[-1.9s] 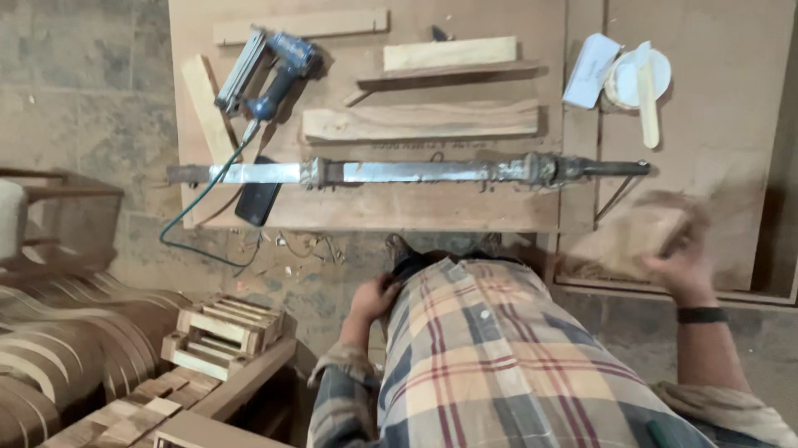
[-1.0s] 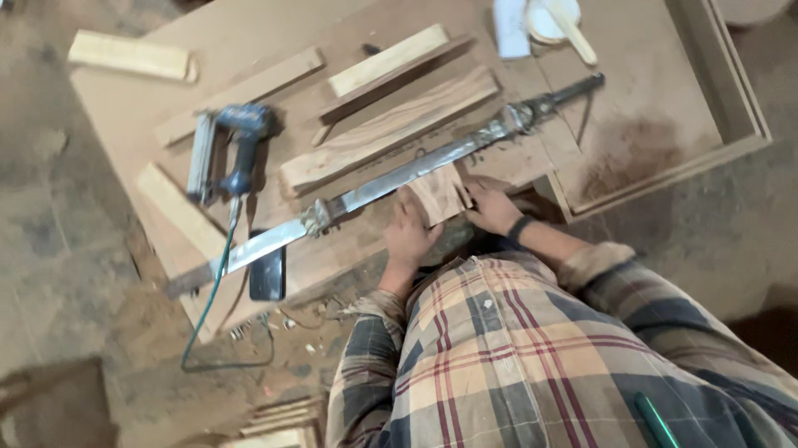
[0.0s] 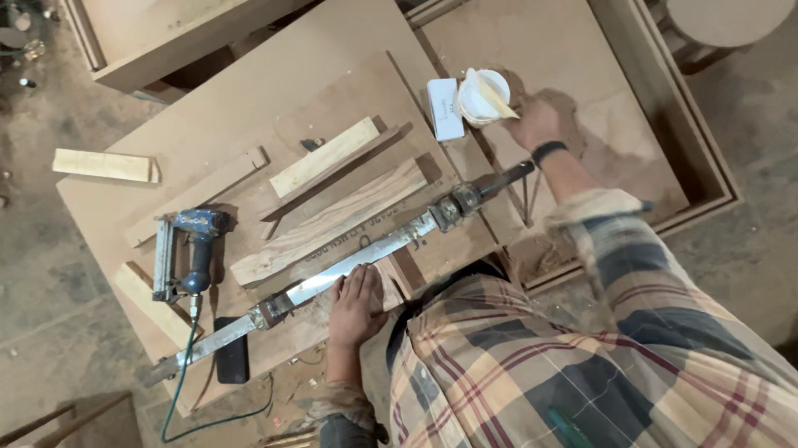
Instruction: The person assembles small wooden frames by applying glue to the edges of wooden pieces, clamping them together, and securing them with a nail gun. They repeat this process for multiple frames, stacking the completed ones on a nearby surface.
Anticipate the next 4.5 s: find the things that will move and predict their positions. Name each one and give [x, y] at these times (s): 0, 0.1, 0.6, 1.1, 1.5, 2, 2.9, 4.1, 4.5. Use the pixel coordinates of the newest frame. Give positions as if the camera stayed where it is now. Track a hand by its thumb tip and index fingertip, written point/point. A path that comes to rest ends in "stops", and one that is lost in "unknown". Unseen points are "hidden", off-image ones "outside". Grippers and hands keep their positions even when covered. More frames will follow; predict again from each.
flat wooden glue stick: [496, 98] [505, 106] [484, 107] [507, 151] [445, 273] [425, 323] [416, 317] [381, 324] [375, 323]
black smartphone: [232, 351] [232, 351] [232, 351] [232, 351] [232, 351] [232, 351] [250, 361] [241, 356] [241, 356]
left hand: [389, 313]/[370, 266] [386, 314]/[369, 266] [387, 311]/[368, 264] [392, 306]/[371, 262] [384, 295]/[370, 261] [309, 351]/[300, 340] [258, 384]/[234, 359] [356, 296]/[366, 274] [353, 288]/[369, 268]
right hand: [499, 117]/[506, 102] [516, 116]/[511, 100] [497, 109]/[500, 105] [516, 161]/[508, 157] [461, 289]/[452, 274] [438, 341]/[433, 324] [431, 336]/[428, 321] [399, 348]/[397, 329] [394, 350]/[392, 332]

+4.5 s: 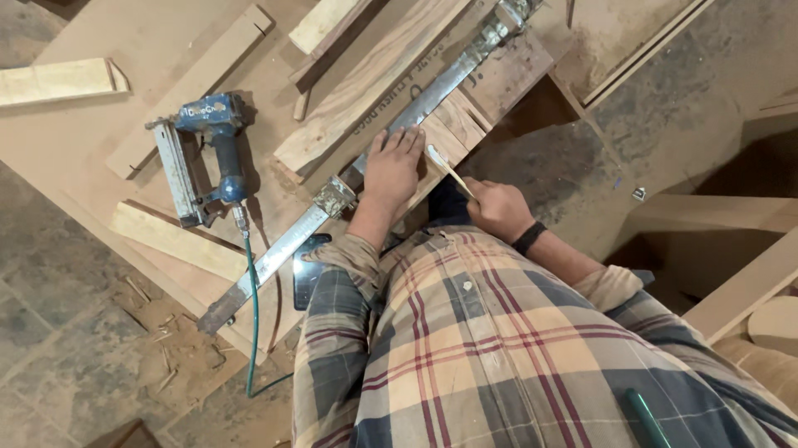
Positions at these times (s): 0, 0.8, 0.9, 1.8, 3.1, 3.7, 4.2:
flat wooden glue stick: [454, 175] [468, 188] [464, 193] [452, 174] [486, 146] [507, 155] [501, 151]
left hand: [409, 160]/[420, 133] [407, 168]/[419, 132] [409, 162]/[419, 129] [408, 169]/[419, 129] [451, 143]/[446, 122] stops
right hand: [477, 203]/[468, 188] [489, 214]/[475, 200] [487, 214]/[472, 196] [472, 197]/[460, 180] [504, 171]/[499, 157] [521, 179]/[514, 152] [506, 170]/[510, 144]

